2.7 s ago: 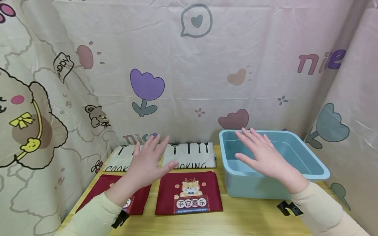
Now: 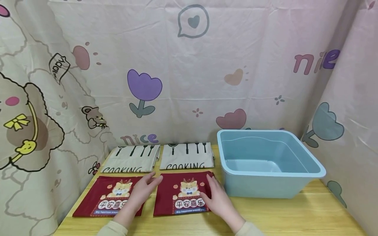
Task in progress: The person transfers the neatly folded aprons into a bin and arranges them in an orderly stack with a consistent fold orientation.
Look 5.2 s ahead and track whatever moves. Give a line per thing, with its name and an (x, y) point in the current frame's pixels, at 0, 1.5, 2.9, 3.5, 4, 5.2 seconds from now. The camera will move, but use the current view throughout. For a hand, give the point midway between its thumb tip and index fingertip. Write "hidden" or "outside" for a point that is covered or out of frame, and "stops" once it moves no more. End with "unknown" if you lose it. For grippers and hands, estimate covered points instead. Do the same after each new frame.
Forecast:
folded red apron with cartoon print: (187, 193) (181, 194) (174, 184) (168, 177) (166, 171) (204, 154)
left hand: (153, 176) (149, 186) (138, 174) (130, 167) (128, 161) (161, 144)
right hand: (201, 186) (207, 183) (198, 177) (194, 168) (193, 161) (235, 143)

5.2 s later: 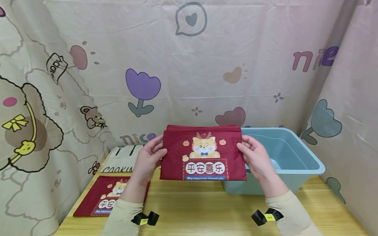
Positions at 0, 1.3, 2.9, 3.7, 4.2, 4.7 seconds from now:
folded red apron with cartoon print: (203, 153) (251, 147) (264, 148) (251, 166) stops
left hand: (161, 143) (210, 136) (226, 137) (224, 138) (219, 145) (212, 152)
right hand: (234, 141) (280, 136) (289, 135) (279, 137) (271, 141) (258, 147)

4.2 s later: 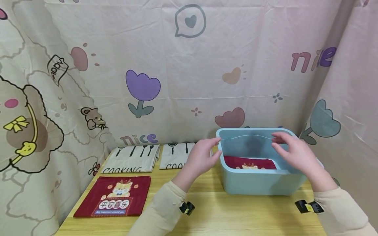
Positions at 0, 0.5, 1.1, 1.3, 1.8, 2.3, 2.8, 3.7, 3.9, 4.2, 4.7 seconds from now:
left hand: (219, 145) (211, 152) (193, 156) (186, 158) (166, 161) (146, 166) (130, 173) (100, 181) (94, 182) (89, 186) (90, 188)
right hand: (270, 141) (257, 147) (237, 152) (231, 154) (216, 158) (203, 165) (185, 177) (166, 188) (162, 191) (157, 196) (152, 197)

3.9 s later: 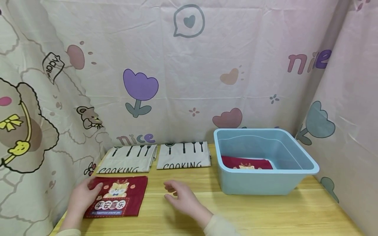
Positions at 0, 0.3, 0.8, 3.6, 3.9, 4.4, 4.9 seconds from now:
folded red apron with cartoon print: (112, 196) (112, 196) (113, 195) (129, 195) (131, 191) (134, 183) (140, 174)
left hand: (90, 183) (85, 186) (86, 189) (96, 192) (96, 187) (100, 179) (102, 171)
right hand: (159, 192) (154, 196) (149, 198) (149, 193) (152, 189) (156, 181) (164, 172)

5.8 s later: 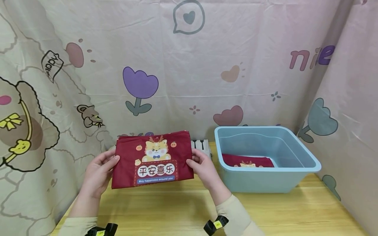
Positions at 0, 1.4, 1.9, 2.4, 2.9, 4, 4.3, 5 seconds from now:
folded red apron with cartoon print: (154, 160) (188, 141) (206, 136) (223, 134) (240, 133) (261, 138) (261, 139) (251, 163)
left hand: (113, 154) (145, 134) (164, 128) (183, 127) (200, 128) (226, 131) stops
right hand: (182, 156) (217, 139) (235, 134) (254, 131) (269, 130) unknown

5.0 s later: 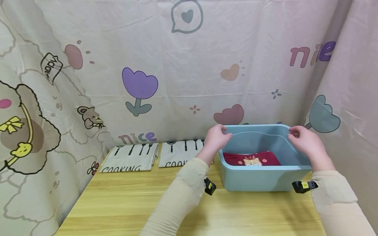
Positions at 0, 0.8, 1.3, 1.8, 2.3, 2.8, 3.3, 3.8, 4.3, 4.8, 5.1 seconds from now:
folded white COOKING apron: (184, 153) (184, 153) (184, 153) (184, 153) (184, 153) (184, 153) (184, 153) (184, 153) (184, 154) (185, 157) (183, 161)
left hand: (227, 133) (228, 135) (224, 138) (214, 141) (201, 143) (190, 146) (184, 150) (179, 159) (177, 165) (176, 168) (174, 172)
right hand: (288, 134) (273, 133) (267, 136) (260, 140) (243, 141) (224, 141) (211, 143) (204, 143) (197, 143) (190, 145) (189, 146)

